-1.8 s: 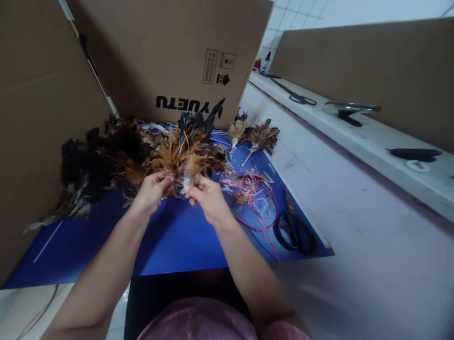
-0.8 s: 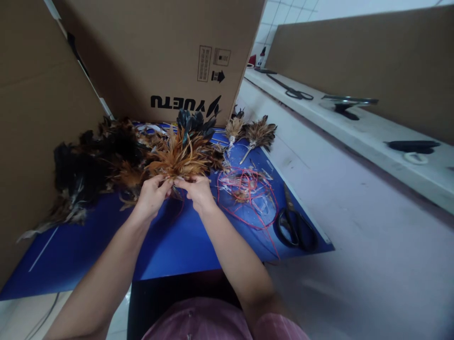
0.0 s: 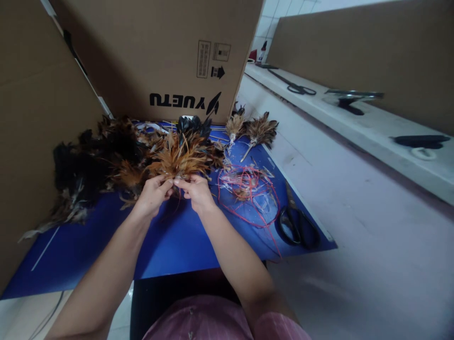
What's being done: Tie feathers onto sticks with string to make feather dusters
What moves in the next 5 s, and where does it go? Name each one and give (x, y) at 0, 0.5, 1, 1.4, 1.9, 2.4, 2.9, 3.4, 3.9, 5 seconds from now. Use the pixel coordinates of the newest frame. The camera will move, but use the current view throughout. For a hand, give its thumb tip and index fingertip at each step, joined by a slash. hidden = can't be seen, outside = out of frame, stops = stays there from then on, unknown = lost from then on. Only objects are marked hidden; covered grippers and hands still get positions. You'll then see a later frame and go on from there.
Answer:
brown and black feather duster on a stick: (181, 157) (176, 156) (169, 153) (174, 157) (180, 154) (179, 153) (181, 152) (180, 150) (181, 149) (180, 158)
left hand: (178, 181)/(175, 184) (175, 180)/(173, 182) (168, 178)/(168, 181) (172, 179)/(172, 183) (179, 180)/(177, 185) (178, 180)/(175, 185) (180, 180)/(177, 183) (179, 181)/(174, 186) (179, 184)/(175, 185) (178, 185)/(173, 189)
right hand: (172, 180)/(179, 181) (177, 179)/(182, 179) (197, 184)/(197, 185) (195, 188)/(191, 185) (177, 180)/(173, 184) (176, 175)/(175, 181) (180, 173)/(175, 177) (178, 172)/(176, 175) (175, 176)/(172, 175) (170, 183)/(177, 180)

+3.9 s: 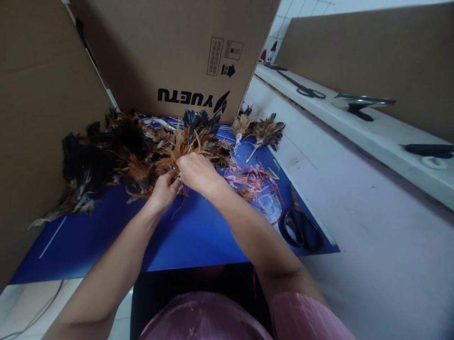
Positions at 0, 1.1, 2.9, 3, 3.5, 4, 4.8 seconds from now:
brown and black feather duster on a stick: (191, 145) (189, 155) (192, 151) (193, 152) (194, 150) (195, 151) (201, 148)
left hand: (187, 180)/(183, 181) (186, 181)/(182, 185) (180, 180)/(185, 183) (180, 180)/(185, 183) (181, 180)/(186, 181) (185, 182)/(188, 175) (187, 176)/(189, 174)
right hand: (184, 172)/(180, 171) (178, 178)/(185, 176) (183, 173)/(186, 175) (183, 173)/(187, 181) (190, 175)/(189, 183) (187, 176)/(187, 180) (194, 172)/(189, 181)

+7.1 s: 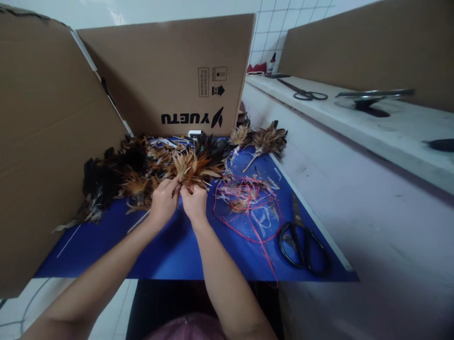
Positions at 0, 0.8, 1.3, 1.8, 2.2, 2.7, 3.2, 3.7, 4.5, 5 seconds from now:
left hand: (178, 186)/(182, 177) (179, 185)/(171, 174) (178, 182)/(175, 178) unknown

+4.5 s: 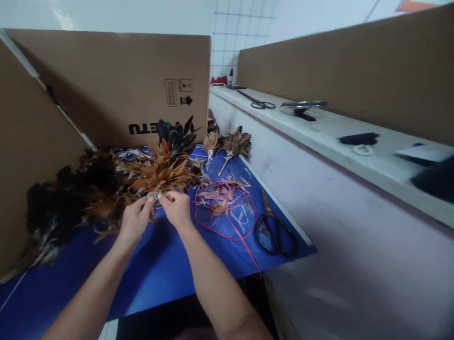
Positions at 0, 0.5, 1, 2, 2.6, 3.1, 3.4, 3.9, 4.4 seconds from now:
brown and black feather duster on a stick: (165, 170) (164, 170) (163, 172) (161, 177) (167, 177) stops
left hand: (155, 199)/(155, 210) (156, 203)/(159, 197) (148, 198)/(153, 191) (155, 204)/(163, 201) (158, 203)/(164, 198) (158, 203)/(163, 205) (160, 205)/(165, 204) (162, 209)/(166, 200) (152, 202)/(153, 204)

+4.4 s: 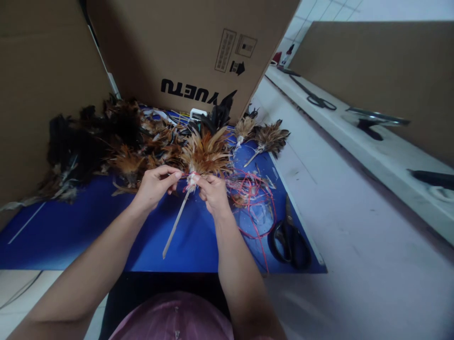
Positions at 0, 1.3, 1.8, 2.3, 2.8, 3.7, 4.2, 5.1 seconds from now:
brown and black feather duster on a stick: (203, 154) (189, 165) stops
left hand: (183, 175)/(182, 176) (188, 185)/(189, 189) (190, 188)/(188, 185) (190, 188)/(191, 188) (191, 187)/(193, 187) (190, 186)/(191, 188) (192, 187)/(189, 188) (191, 190)/(185, 185)
right hand: (194, 176)/(198, 184) (192, 190)/(190, 195) (193, 190)/(191, 195) (197, 190)/(193, 194) (196, 187)/(192, 191) (201, 183)/(193, 180) (197, 185)/(193, 187) (195, 184)/(190, 183)

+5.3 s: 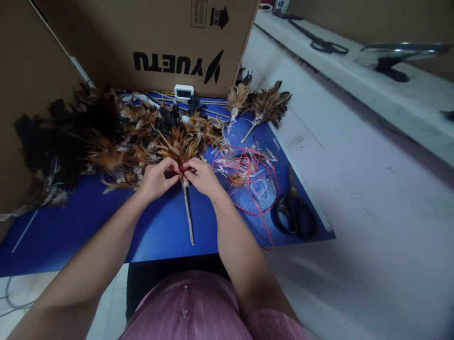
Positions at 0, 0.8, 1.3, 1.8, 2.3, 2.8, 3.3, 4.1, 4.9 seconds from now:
left hand: (180, 176)/(177, 172) (176, 182)/(181, 181) (175, 180)/(180, 179) (173, 179)/(178, 178) (174, 179)/(179, 177) (176, 174)/(175, 174) (178, 173)/(177, 170) (176, 171)/(175, 172) (176, 171)/(172, 175)

